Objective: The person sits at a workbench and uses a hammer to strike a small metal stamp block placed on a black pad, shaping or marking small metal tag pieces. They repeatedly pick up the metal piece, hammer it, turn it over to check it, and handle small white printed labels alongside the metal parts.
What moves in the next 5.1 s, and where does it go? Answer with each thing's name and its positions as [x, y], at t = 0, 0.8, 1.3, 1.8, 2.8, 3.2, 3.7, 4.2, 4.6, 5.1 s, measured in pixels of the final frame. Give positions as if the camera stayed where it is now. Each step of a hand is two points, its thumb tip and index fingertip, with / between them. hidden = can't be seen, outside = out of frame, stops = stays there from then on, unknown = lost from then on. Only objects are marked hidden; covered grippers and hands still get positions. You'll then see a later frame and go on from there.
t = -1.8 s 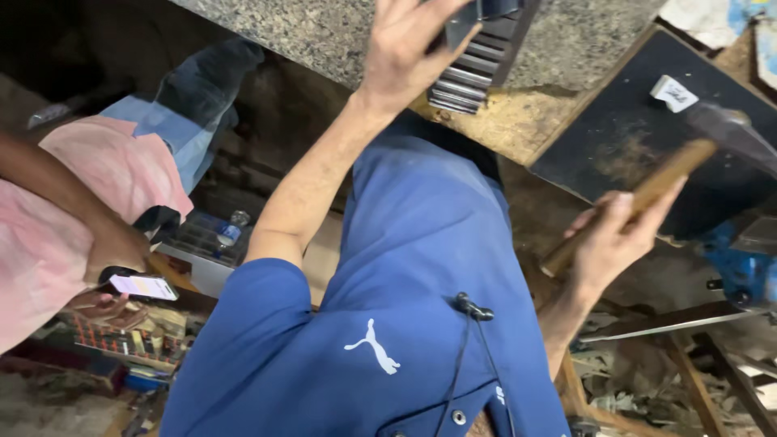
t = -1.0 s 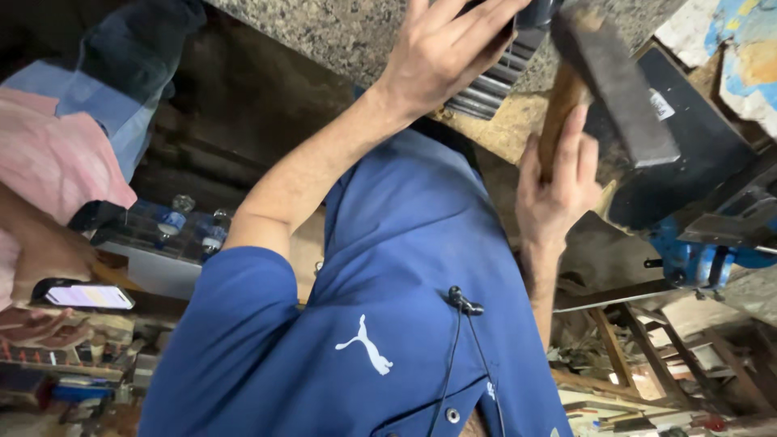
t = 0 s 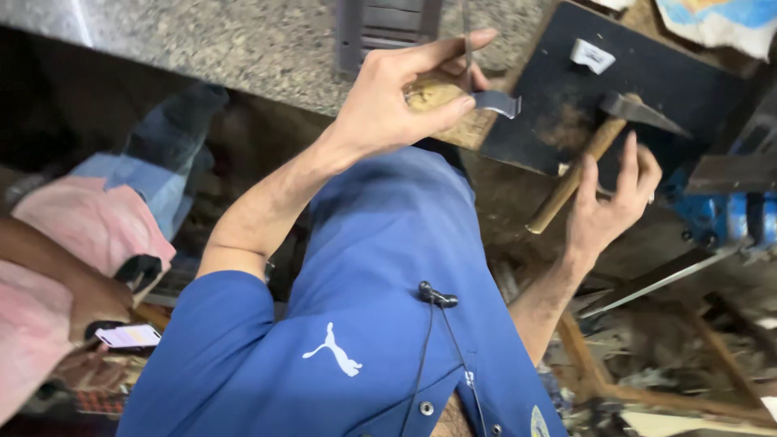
wooden-handled hammer: [597, 146] [687, 155] stops
bent steel strip: [478, 92] [502, 33] [554, 41] [586, 65] [639, 100] [625, 101] [628, 98] [634, 96] [623, 90] [612, 99]
small white block with printed label: [592, 56] [592, 56] [567, 72] [576, 112] [615, 156] [606, 157] [601, 151] [596, 152] [588, 146] [585, 161]
left hand: [464, 100]/[482, 29] [478, 81]/[477, 40] [512, 99]/[517, 46] [536, 121]/[543, 69] [573, 163]/[587, 113] [552, 159]/[564, 118] [564, 146]/[576, 104] [560, 143]/[574, 109] [551, 140]/[563, 107] [542, 149]/[550, 121]
right hand: [586, 160]/[630, 137] [501, 101]/[523, 82] [550, 91]/[561, 81] [544, 126]/[574, 105] [565, 160]/[615, 144] [560, 161]/[610, 148] [557, 156]/[603, 142] [543, 162]/[591, 144] [571, 159]/[585, 138] [580, 170]/[586, 152]

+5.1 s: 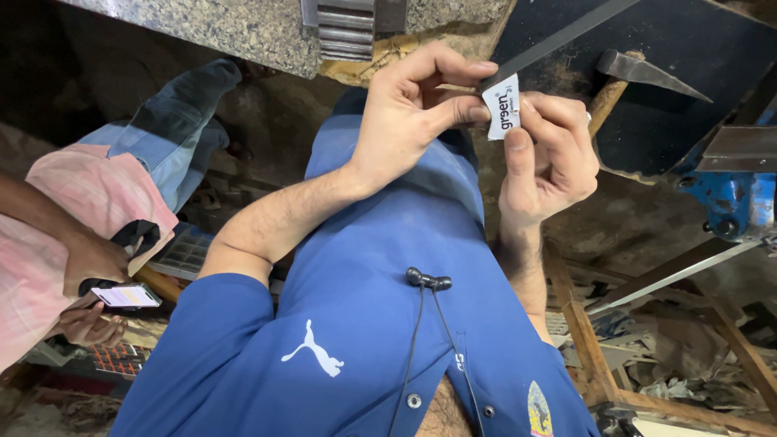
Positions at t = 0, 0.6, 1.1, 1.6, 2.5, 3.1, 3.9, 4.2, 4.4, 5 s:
wooden-handled hammer: [607, 97] [607, 97] [607, 97] [607, 97] [611, 95] [477, 175] [438, 167] [442, 161] [454, 184] [441, 177]
bent steel strip: [546, 45] [537, 41] [521, 50] [486, 71] [359, 38] [380, 57] [389, 59] [394, 64] [390, 65] [395, 60]
small white block with printed label: [503, 107] [505, 98] [549, 18] stops
left hand: [478, 105]/[484, 71] [486, 104]/[488, 58] [464, 86]/[478, 55] [445, 72]/[460, 44] [359, 69]/[362, 57] [381, 77]/[377, 68] [385, 71]/[377, 62] [393, 75]/[384, 69] [393, 75]/[385, 69] [389, 75]/[376, 65]
right hand: [510, 123]/[519, 104] [515, 120]/[521, 102] [559, 46]/[588, 17] [526, 49]/[533, 46] [563, 140]/[607, 121] [417, 219]/[467, 212] [388, 206]/[423, 201] [391, 208]/[421, 201] [395, 214]/[431, 211] [383, 211]/[419, 211]

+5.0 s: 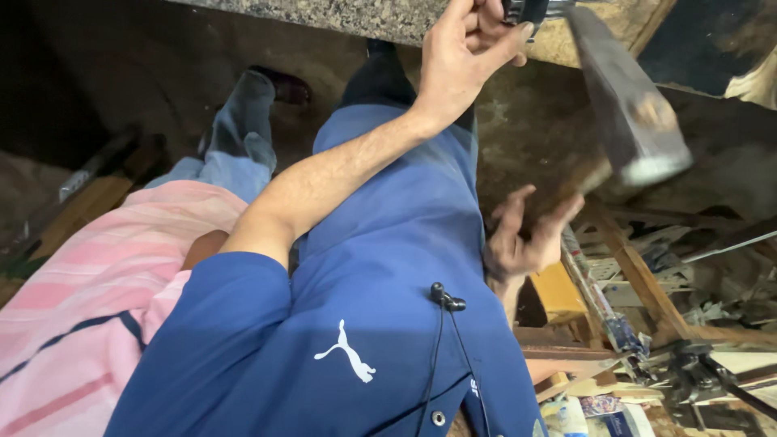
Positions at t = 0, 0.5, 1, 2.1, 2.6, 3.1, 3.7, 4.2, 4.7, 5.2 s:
wooden-handled hammer: [609, 148] [586, 137] [588, 122] [621, 153] [702, 95] outside stops
bent steel strip: [528, 12] [519, 17] outside outside outside [691, 24] outside outside outside outside
left hand: [519, 32]/[498, 22] [520, 25]/[504, 20] [523, 18]/[501, 9] [529, 12]/outside [511, 33]/outside [635, 49]/[666, 6] outside outside outside outside
right hand: [518, 195]/[586, 191] [509, 184]/[566, 181] [513, 180]/[567, 169] [526, 183]/[593, 178] [631, 138]/[695, 129] [708, 69]/outside outside outside outside outside

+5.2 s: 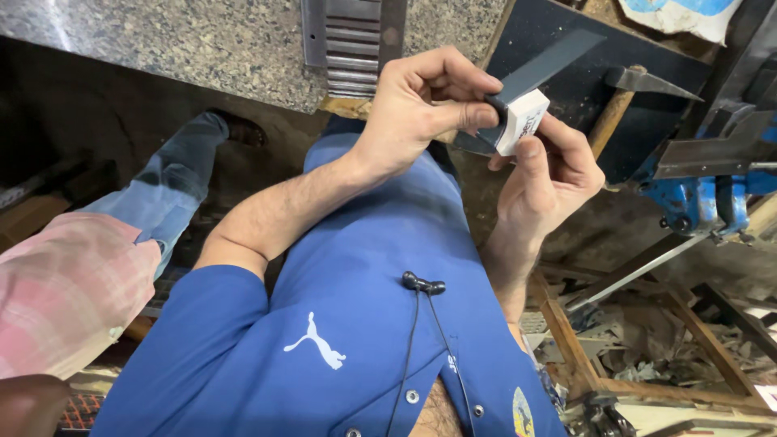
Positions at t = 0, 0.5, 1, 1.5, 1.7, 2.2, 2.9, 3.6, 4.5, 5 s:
wooden-handled hammer: [613, 114] [613, 114] [612, 124] [629, 261] [620, 316] [591, 315] [629, 296] [631, 312] [611, 242] [578, 149]
bent steel strip: [537, 70] [531, 64] [512, 57] [603, 172] [633, 244] [629, 238] [621, 239] [614, 238] [578, 134] [473, 54]
small white block with printed label: [522, 121] [512, 111] [515, 85] stops
left hand: [488, 117]/[489, 90] [485, 105]/[487, 61] [473, 91]/[483, 46] [562, 183]/[571, 173] [610, 245]/[617, 239] [620, 234]/[627, 224] [610, 235]/[619, 224] [602, 233]/[603, 223] [540, 154]/[553, 127] [435, 89]/[441, 64]
right hand: [532, 144]/[539, 118] [521, 126]/[526, 112] [577, 119]/[615, 129] [567, 234]/[573, 234] [565, 282]/[569, 284] [540, 294]/[545, 292] [563, 271]/[582, 274] [559, 281]/[587, 288] [534, 224]/[576, 209] [506, 102]/[529, 85]

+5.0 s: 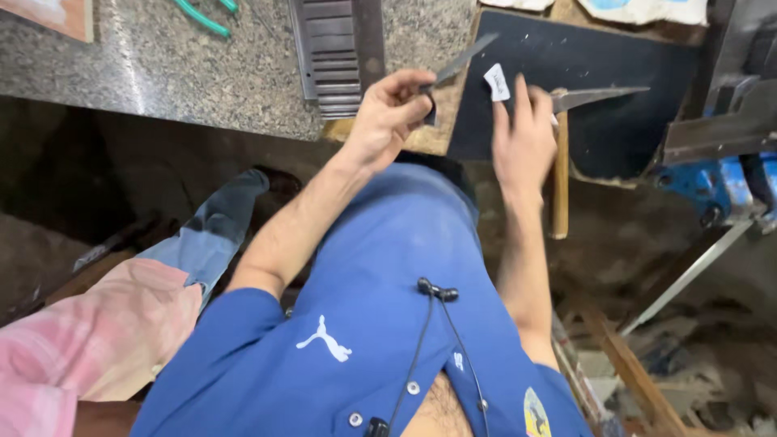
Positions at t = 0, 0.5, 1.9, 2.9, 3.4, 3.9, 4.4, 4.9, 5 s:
bent steel strip: [454, 66] [498, 57] [594, 93] [562, 92] [548, 102] hidden hidden hidden hidden
small white block with printed label: [497, 83] [487, 96] [541, 145] [547, 152] [548, 162] [552, 207] [545, 250] [522, 163] [515, 147]
left hand: [423, 102]/[426, 80] [454, 103]/[462, 74] [522, 156]/[530, 113] [504, 155]/[520, 127] [503, 171]/[511, 143] [499, 175]/[534, 167] [477, 242]/[497, 238] [472, 155]/[494, 155] [474, 139]/[498, 142]
right hand: [501, 110]/[521, 90] [499, 114]/[507, 99] [521, 161]/[562, 138] [530, 157]/[564, 140] [520, 158]/[562, 145] [530, 192]/[556, 171] [554, 241]/[550, 221] [532, 177]/[530, 152] [518, 157]/[515, 132]

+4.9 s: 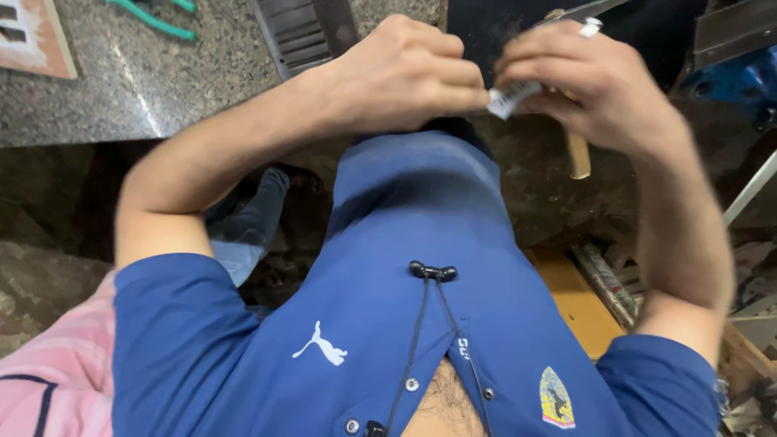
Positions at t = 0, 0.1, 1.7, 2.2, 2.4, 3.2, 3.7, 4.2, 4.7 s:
bent steel strip: hidden hidden hidden hidden hidden [668, 94] [469, 2] outside [538, 25]
small white block with printed label: [510, 98] [504, 84] [478, 45] [478, 45] [478, 45] [478, 45] [478, 45] [530, 34] [523, 75]
long steel lever of the blue cutter: [753, 188] [753, 188] [676, 225] [666, 219] [663, 215] [745, 198] stops
left hand: [451, 102]/[474, 95] [456, 85]/[481, 81] unknown
right hand: [526, 111]/[516, 83] [509, 94]/[500, 66] [671, 268]/[679, 271] [662, 265]/[675, 271] [661, 255]/[671, 265] [667, 109]/[718, 49] [493, 54]/[492, 28] [515, 60]/[538, 16] [511, 90]/[538, 42]

